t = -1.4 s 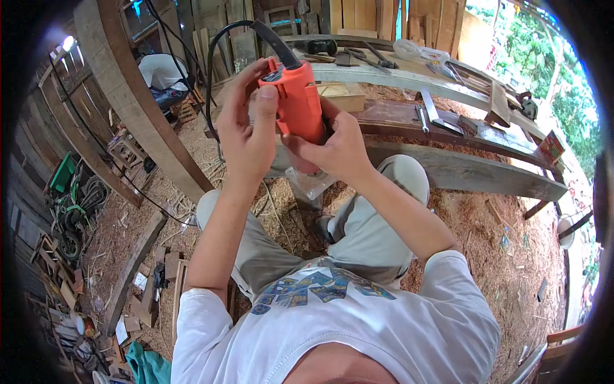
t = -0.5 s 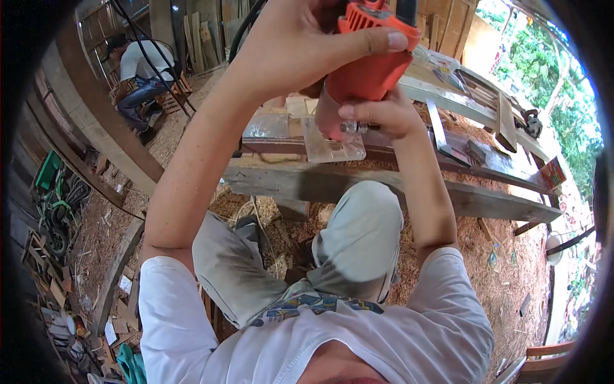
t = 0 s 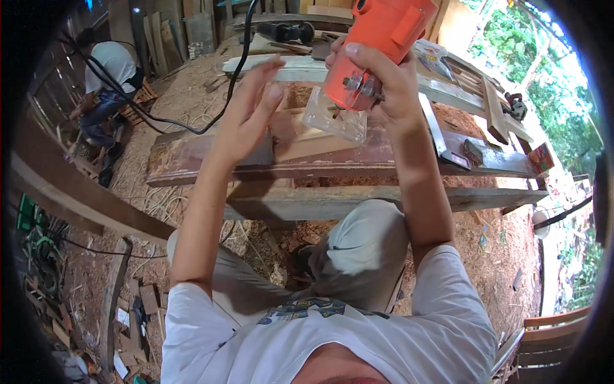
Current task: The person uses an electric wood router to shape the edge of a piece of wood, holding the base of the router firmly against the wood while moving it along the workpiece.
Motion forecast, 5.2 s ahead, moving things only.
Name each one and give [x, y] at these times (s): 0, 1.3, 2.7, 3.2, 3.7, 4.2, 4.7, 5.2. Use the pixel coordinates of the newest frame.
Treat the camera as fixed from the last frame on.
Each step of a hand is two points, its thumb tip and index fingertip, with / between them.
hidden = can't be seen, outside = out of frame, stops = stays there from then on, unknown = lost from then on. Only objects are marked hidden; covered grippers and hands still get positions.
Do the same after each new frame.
orange electric trim router: [369, 53] [339, 67] stops
left hand: [281, 85]/[280, 63] [301, 160]/[287, 112] [300, 160]/[282, 111] stops
right hand: [347, 51]/[349, 35] [314, 74]/[316, 63] [313, 75]/[314, 63] [308, 77]/[315, 66] [309, 77]/[317, 66] [313, 81]/[312, 68] [312, 72]/[315, 55] [314, 73]/[311, 65]

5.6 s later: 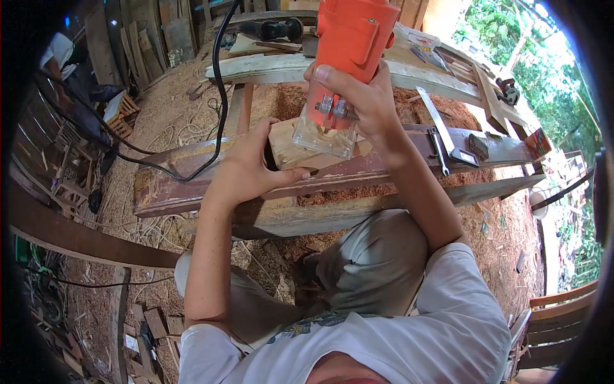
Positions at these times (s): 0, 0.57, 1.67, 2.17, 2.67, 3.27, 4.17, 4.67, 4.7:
right hand: [318, 69]/[314, 59] [320, 70]/[312, 61] [314, 71]/[312, 38] [316, 75]/[311, 39] [322, 66]/[319, 53] [313, 69]/[312, 48] [324, 65]/[320, 53] [318, 63]/[315, 42] [317, 63]/[314, 40]

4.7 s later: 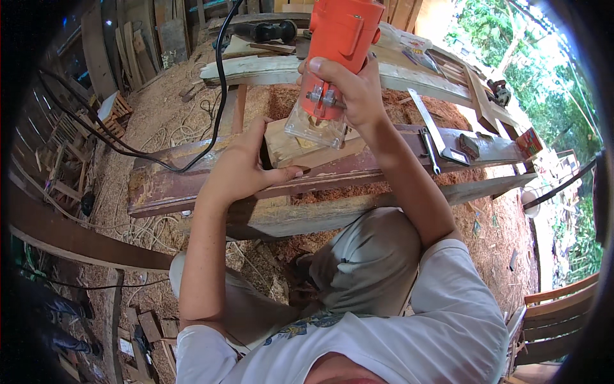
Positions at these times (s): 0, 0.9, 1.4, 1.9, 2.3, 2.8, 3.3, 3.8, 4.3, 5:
orange electric trim router: [336, 54] [331, 52] [335, 58] [334, 62] [334, 63] [332, 65] [330, 65] [332, 61] [334, 57] [336, 54]
right hand: [312, 64]/[309, 42] [307, 64]/[305, 40] [310, 65]/[306, 53] [307, 73]/[304, 59] [309, 75]/[301, 63] [302, 76]/[299, 44] [306, 76]/[299, 64] [306, 69]/[303, 55] [309, 66]/[306, 51] [312, 63]/[310, 49]

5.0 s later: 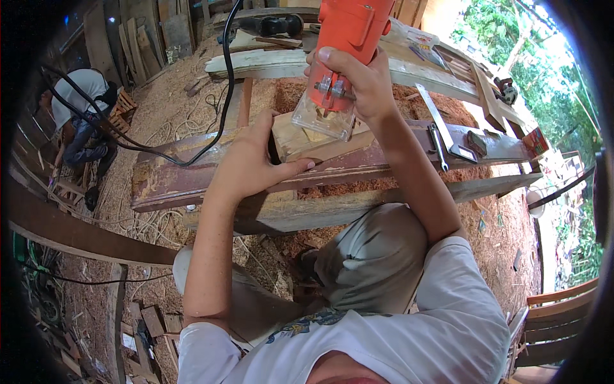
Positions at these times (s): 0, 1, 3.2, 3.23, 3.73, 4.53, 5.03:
orange electric trim router: [344, 46] [352, 51] [364, 56] [364, 57] [359, 53] [348, 48] [343, 46]
right hand: [320, 55]/[318, 41] [330, 58]/[324, 46] [341, 60]/[339, 43] [340, 60]/[338, 44] [337, 59]/[331, 46] [323, 56]/[320, 30] [319, 57]/[316, 25]

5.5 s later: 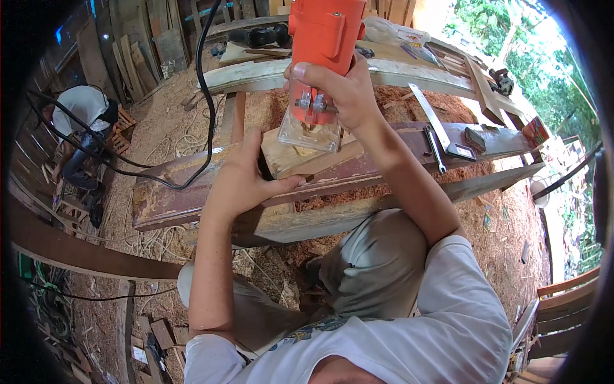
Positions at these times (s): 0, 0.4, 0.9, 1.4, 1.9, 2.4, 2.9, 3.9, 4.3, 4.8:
orange electric trim router: [320, 57] [319, 61] [320, 64] [319, 65] [318, 68] [317, 71] [316, 73] [318, 73] [321, 72] [324, 71]
left hand: [296, 179]/[265, 128] [299, 178]/[268, 132] [298, 178]/[269, 130] [299, 177]/[271, 132] [300, 177]/[272, 134] [298, 177]/[268, 137] [298, 178]/[267, 141] [300, 177]/[270, 138] stops
right hand: [295, 71]/[290, 38] [294, 76]/[288, 37] [294, 75]/[289, 57] [293, 78]/[289, 65] [291, 83]/[287, 63] [290, 86]/[286, 64] [290, 88]/[286, 66] [288, 89]/[285, 69] [293, 86]/[287, 68] [298, 84]/[290, 62]

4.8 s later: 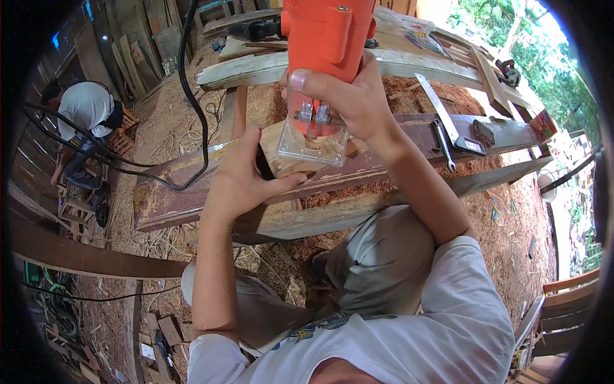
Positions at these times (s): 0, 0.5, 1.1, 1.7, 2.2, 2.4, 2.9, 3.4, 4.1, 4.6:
orange electric trim router: [323, 62] [327, 61] [336, 60] [340, 60] [338, 61] [336, 61] [332, 61] [341, 59] [348, 63] [351, 72]
left hand: [300, 174]/[271, 132] [296, 176]/[268, 118] [301, 175]/[272, 132] [301, 175]/[272, 131] [299, 174]/[269, 133] [301, 175]/[270, 132] [301, 174]/[270, 135] [300, 174]/[269, 131] [305, 179]/[274, 126] [306, 183]/[276, 123]
right hand: [294, 78]/[287, 55] [298, 73]/[292, 57] [309, 71]/[302, 59] [314, 71]/[306, 62] [307, 76]/[300, 36] [306, 79]/[299, 44] [305, 73]/[298, 55] [317, 71]/[310, 56] [317, 80]/[310, 49] [322, 91]/[317, 58]

